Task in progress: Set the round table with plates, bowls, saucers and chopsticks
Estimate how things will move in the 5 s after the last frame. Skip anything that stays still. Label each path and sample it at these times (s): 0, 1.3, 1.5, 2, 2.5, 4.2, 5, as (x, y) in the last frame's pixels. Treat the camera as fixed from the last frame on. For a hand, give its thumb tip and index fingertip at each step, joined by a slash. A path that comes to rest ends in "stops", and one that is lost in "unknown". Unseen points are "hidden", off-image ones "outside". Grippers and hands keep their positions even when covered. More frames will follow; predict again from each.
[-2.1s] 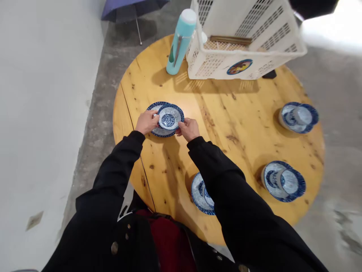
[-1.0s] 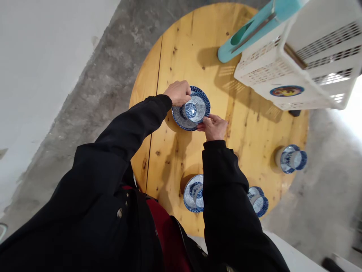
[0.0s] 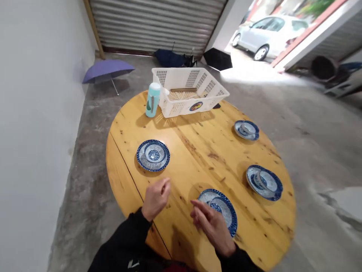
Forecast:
left hand: (168, 185)/(173, 183) outside outside outside outside (301, 93)/(295, 95) (259, 80)/(255, 82)
right hand: (192, 207)/(188, 204) outside outside outside outside (293, 95)/(287, 97) (253, 86)/(249, 90)

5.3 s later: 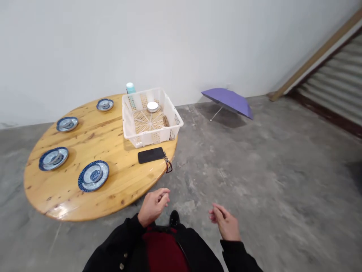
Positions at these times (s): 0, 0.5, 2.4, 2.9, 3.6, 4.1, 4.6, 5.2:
plain white saucer: (152, 106) (152, 106) (146, 114) (146, 112) (139, 150) (105, 244) (63, 247) (65, 186)
left hand: (167, 194)/(170, 194) (147, 156)/(150, 155) (145, 118)/(146, 121) unknown
right hand: (212, 206)/(211, 205) (193, 147)/(193, 148) (152, 118)/(151, 119) (150, 113)/(150, 114) (148, 149)/(148, 148) (121, 228)/(123, 223) (84, 231)/(84, 230) (82, 184)/(84, 182)

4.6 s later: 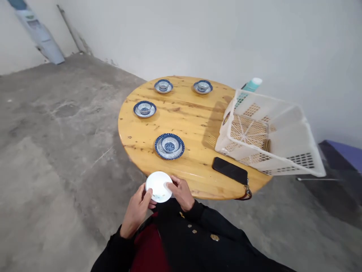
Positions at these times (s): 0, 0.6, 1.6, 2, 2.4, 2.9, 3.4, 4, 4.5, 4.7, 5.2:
plain white saucer: (159, 187) (165, 149) (183, 112) (185, 113) (184, 113) (184, 112) (184, 113) (184, 108) (207, 126) (208, 158) (197, 163)
left hand: (153, 188)/(153, 185) (161, 139)/(162, 142) (178, 106)/(178, 108) (180, 106)/(181, 108) (181, 105)/(179, 108) (180, 103)/(181, 107) (180, 102)/(180, 106) (178, 101)/(180, 102) (177, 104)/(181, 106) (168, 120)/(170, 124) (161, 134)/(162, 137)
right hand: (166, 184)/(162, 182) (173, 142)/(171, 141) (183, 112)/(183, 113) (186, 113)/(185, 115) (186, 112)/(185, 115) (188, 111)/(186, 113) (188, 112)/(187, 114) (188, 108)/(188, 109) (208, 126)/(207, 126) (209, 158)/(208, 158) (201, 165)/(200, 165)

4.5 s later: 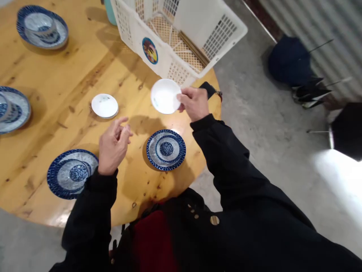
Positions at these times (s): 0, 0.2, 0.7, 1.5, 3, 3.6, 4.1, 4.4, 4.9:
plain white saucer: (166, 96) (199, 117) (196, 129) (194, 128) (189, 135) stops
white saucer with blue motif: (105, 105) (105, 105) (105, 105) (105, 105) (105, 105) (105, 105) (105, 105) (108, 109) (103, 147)
left hand: (129, 128)/(129, 121) (154, 154)/(152, 149) (175, 172)/(170, 168) (178, 177)/(173, 172) (146, 176)/(147, 170) (62, 202)/(70, 195) (73, 143)/(80, 140) (88, 128)/(91, 129) (98, 159)/(101, 158)
right hand: (177, 98)/(175, 99) (205, 117)/(203, 118) (200, 127)/(197, 127) (198, 130)/(193, 127) (172, 116)/(168, 116) (121, 112)/(122, 114) (119, 111)/(120, 111) (119, 109)/(118, 106) (122, 139)/(122, 137)

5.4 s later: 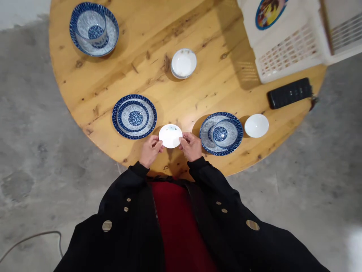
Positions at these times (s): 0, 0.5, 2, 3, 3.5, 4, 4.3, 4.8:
left hand: (163, 141)/(161, 142) (160, 142)/(159, 142) (153, 141)/(155, 145) (145, 149)/(147, 152) (152, 169)/(155, 170) (158, 202)/(161, 199) (119, 195)/(125, 191) (34, 173)/(47, 169)
right hand: (180, 138)/(179, 138) (177, 138)/(177, 138) (186, 65)/(187, 69) (166, 68)/(167, 72) (188, 141)/(187, 135) (173, 196)/(173, 186) (147, 188)/(151, 179) (67, 175)/(76, 169)

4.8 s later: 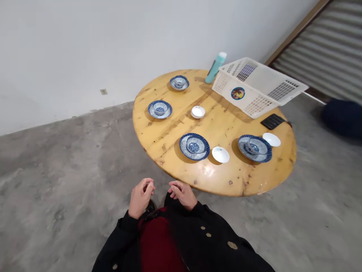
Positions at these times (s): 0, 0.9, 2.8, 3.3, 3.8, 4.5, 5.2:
white saucer with faint floral rim: (198, 112) (198, 112) (202, 110) (187, 117) (170, 125) stops
left hand: (152, 183)/(154, 183) (152, 128)/(152, 132) (170, 90)/(170, 94) (166, 91)/(166, 95) (160, 122)/(161, 126) (162, 124)/(158, 125) (164, 125)/(160, 125)
right hand: (170, 186)/(168, 186) (158, 131)/(157, 133) (202, 114)/(201, 117) unknown

